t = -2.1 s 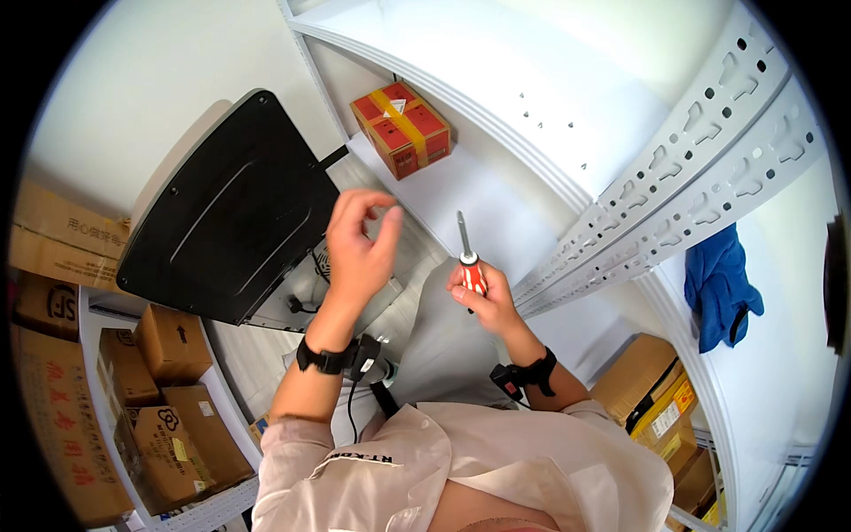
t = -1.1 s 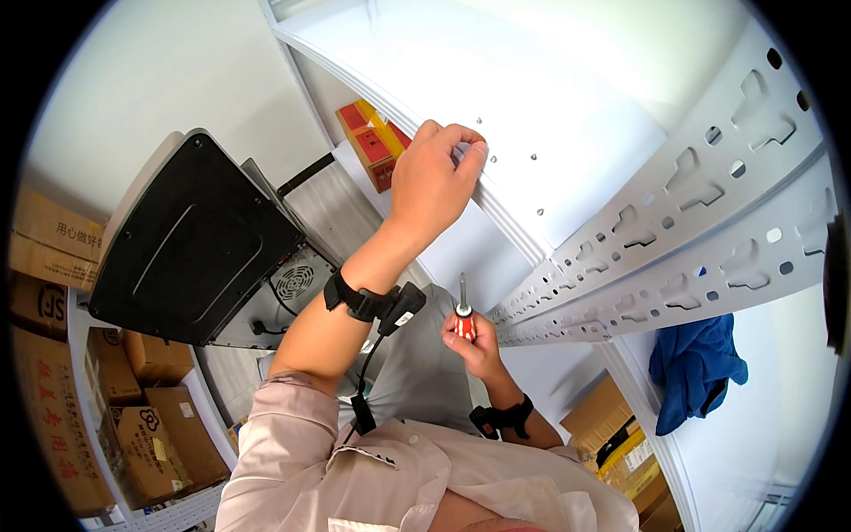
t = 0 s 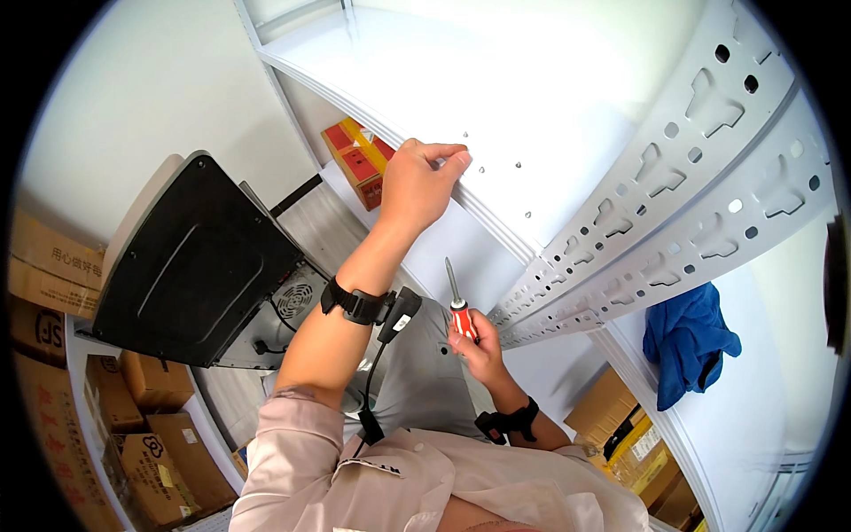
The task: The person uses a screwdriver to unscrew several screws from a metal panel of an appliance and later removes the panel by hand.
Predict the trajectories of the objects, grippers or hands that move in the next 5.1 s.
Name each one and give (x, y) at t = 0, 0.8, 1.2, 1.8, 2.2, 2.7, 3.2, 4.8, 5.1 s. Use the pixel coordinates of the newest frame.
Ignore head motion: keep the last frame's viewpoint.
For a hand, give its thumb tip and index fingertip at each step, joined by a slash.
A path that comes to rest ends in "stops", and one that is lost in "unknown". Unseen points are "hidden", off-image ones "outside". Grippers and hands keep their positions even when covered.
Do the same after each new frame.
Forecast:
red and white flag-pattern screwdriver: (460, 309) (465, 316) (397, 355) (335, 401) (332, 398) (306, 412) (301, 398) (293, 394) (295, 391)
small metal screw: (481, 169) (382, 275) (336, 328) (258, 401) (262, 397) (264, 399) (270, 373) hidden hidden
left hand: (465, 158)/(458, 151) (457, 211)/(458, 208) (325, 320)/(338, 313) (253, 397)/(266, 387) (255, 395)/(265, 385) (260, 398)/(266, 392) (267, 372)/(273, 371) (272, 372)/(279, 368) (274, 369)/(279, 370)
right hand: (452, 336)/(451, 327) (460, 343)/(454, 332) (408, 377)/(400, 360) (351, 418)/(349, 405) (349, 415)/(345, 402) (312, 413)/(313, 417) (304, 404)/(307, 403) (297, 393)/(294, 399) (295, 403)/(300, 394)

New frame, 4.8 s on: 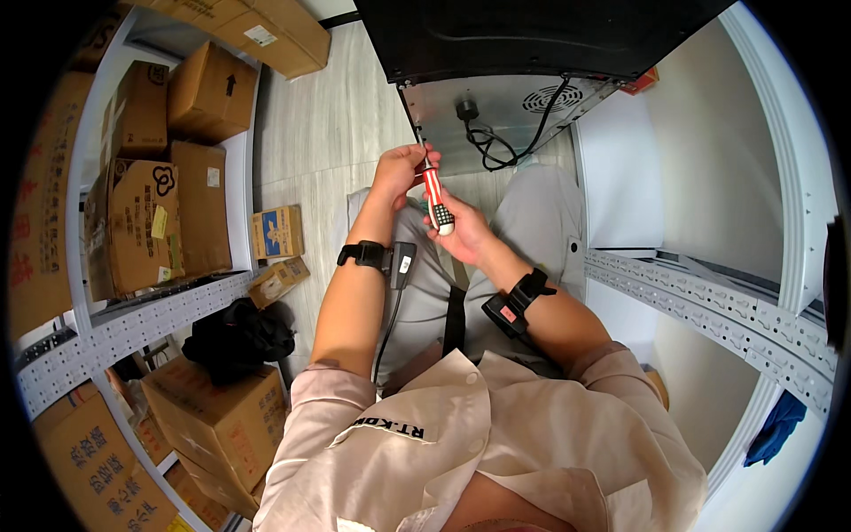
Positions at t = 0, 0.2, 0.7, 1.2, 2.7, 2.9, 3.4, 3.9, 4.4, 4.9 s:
left hand: (420, 148)/(431, 148) (427, 146)/(429, 150) (426, 147)/(434, 149) (425, 143)/(429, 150) (422, 150)/(431, 152) (423, 150)/(430, 151) (425, 150)/(430, 152) (425, 150)/(430, 151) (425, 149)/(430, 150) (423, 166)/(424, 153)
right hand: (442, 191)/(430, 195) (435, 203)/(441, 194) (451, 196)/(432, 203) (453, 198)/(435, 204) (451, 199)/(437, 206) (449, 201)/(444, 203) (451, 200)/(442, 202) (444, 197)/(432, 202) (443, 194)/(433, 204) (425, 212)/(428, 209)

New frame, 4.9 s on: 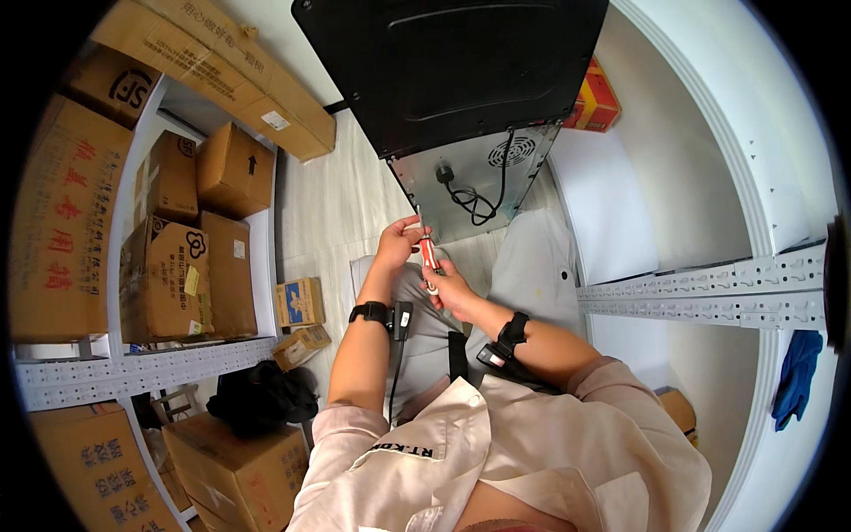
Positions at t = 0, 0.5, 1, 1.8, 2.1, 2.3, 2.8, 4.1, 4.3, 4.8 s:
red and white flag-pattern screwdriver: (427, 249) (470, 246) (620, 284) (660, 304) (662, 303) (655, 295) (590, 272) (444, 254) (438, 245) (433, 244)
small metal screw: (773, 190) (773, 190) (773, 190) hidden hidden hidden (583, 216) (408, 214) (417, 199) (416, 200)
left hand: (420, 229)/(420, 219) (456, 227)/(460, 213) (652, 205)/(650, 200) (770, 225)/(769, 219) (767, 225)/(765, 223) (729, 216)/(728, 215) (579, 218)/(583, 204) (402, 211)/(411, 210) (413, 202)/(419, 202) (414, 202)/(420, 205)
right hand: (424, 267)/(427, 266) (473, 281)/(477, 269) (606, 305)/(609, 291) (649, 318)/(652, 303) (649, 317)/(653, 302) (643, 313)/(646, 297) (587, 301)/(590, 279) (458, 268)/(451, 265) (441, 264)/(440, 262) (432, 262)/(433, 256)

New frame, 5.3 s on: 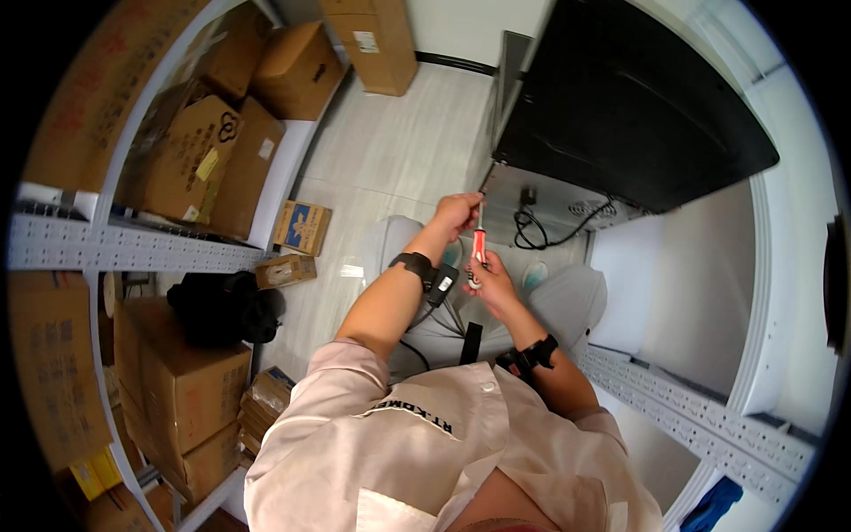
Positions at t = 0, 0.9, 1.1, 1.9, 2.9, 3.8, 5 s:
left hand: (480, 196)/(483, 204) (492, 213)/(490, 214) (489, 212)/(488, 214) (496, 214)/(500, 218) (493, 217)/(496, 216) (485, 213)/(488, 218) (485, 213)/(491, 217)
right hand: (472, 259)/(471, 255) (497, 258)/(485, 260) (494, 260)/(480, 262) (494, 256)/(483, 258) (497, 253)/(484, 256) (490, 256)/(473, 258) (480, 251)/(484, 245)

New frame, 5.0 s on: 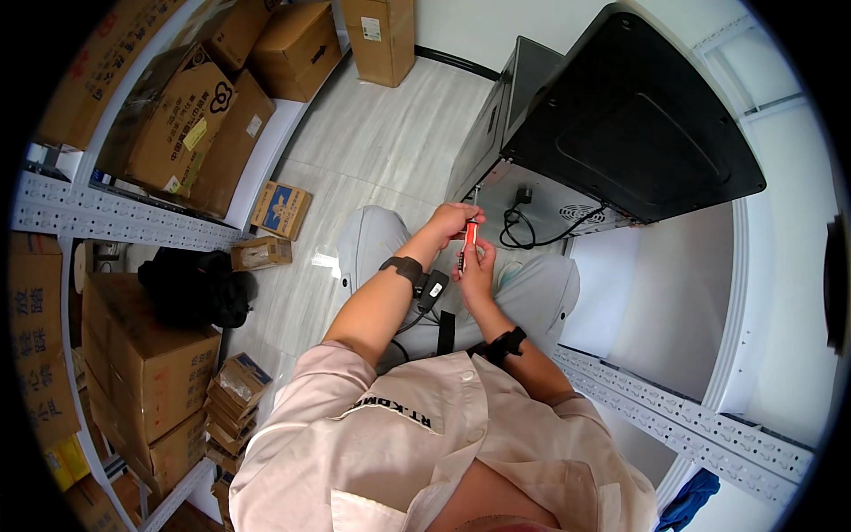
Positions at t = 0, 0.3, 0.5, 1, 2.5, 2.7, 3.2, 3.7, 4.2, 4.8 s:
red and white flag-pattern screwdriver: (471, 233) (470, 232) (474, 230) (468, 234) (585, 244) stops
left hand: (476, 208)/(481, 213) (477, 207)/(481, 212) (478, 209)/(482, 213) (473, 211)/(477, 215) (579, 244)/(570, 234) (584, 240)/(575, 228) (584, 240)/(574, 227) (585, 242)/(574, 226) (584, 241)/(576, 228) (590, 232)/(582, 233)
right hand: (469, 245)/(473, 240) (472, 242)/(467, 238) (467, 241)/(468, 241) (462, 242)/(458, 242) (576, 269)/(591, 251) (574, 267)/(588, 247) (572, 264)/(586, 245) (574, 264)/(586, 244) (577, 265)/(588, 245) (572, 269)/(602, 245)

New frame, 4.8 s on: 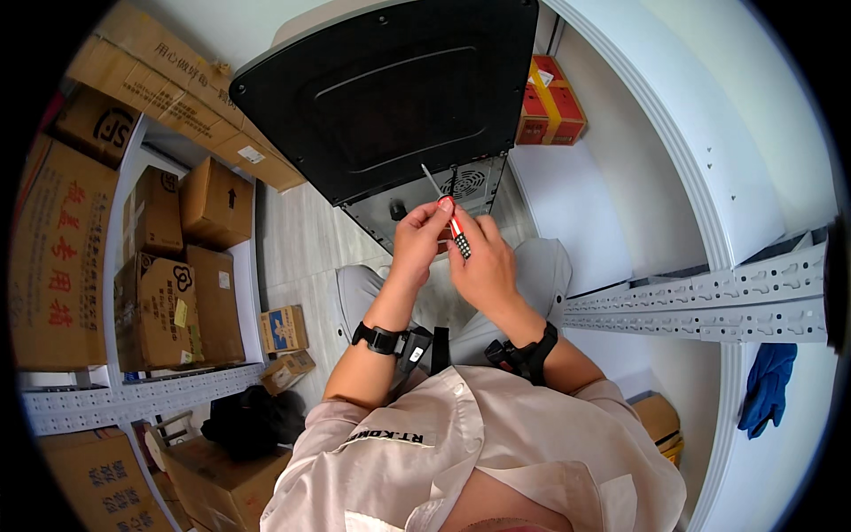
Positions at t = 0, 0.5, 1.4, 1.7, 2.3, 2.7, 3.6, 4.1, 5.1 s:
left hand: (448, 204)/(451, 207) (444, 198)/(449, 206) (439, 200)/(450, 195) (445, 202)/(452, 206) (453, 204)/(462, 207) (443, 199)/(456, 197) (449, 207)/(455, 202) (425, 185)/(431, 176) (421, 166)/(432, 169)
right hand: (454, 247)/(460, 207) (464, 229)/(448, 234) (451, 246)/(458, 222) (444, 257)/(460, 212) (454, 249)/(473, 213) (456, 242)/(467, 220) (455, 248)/(475, 217) (459, 247)/(472, 219) (468, 249)/(467, 220)

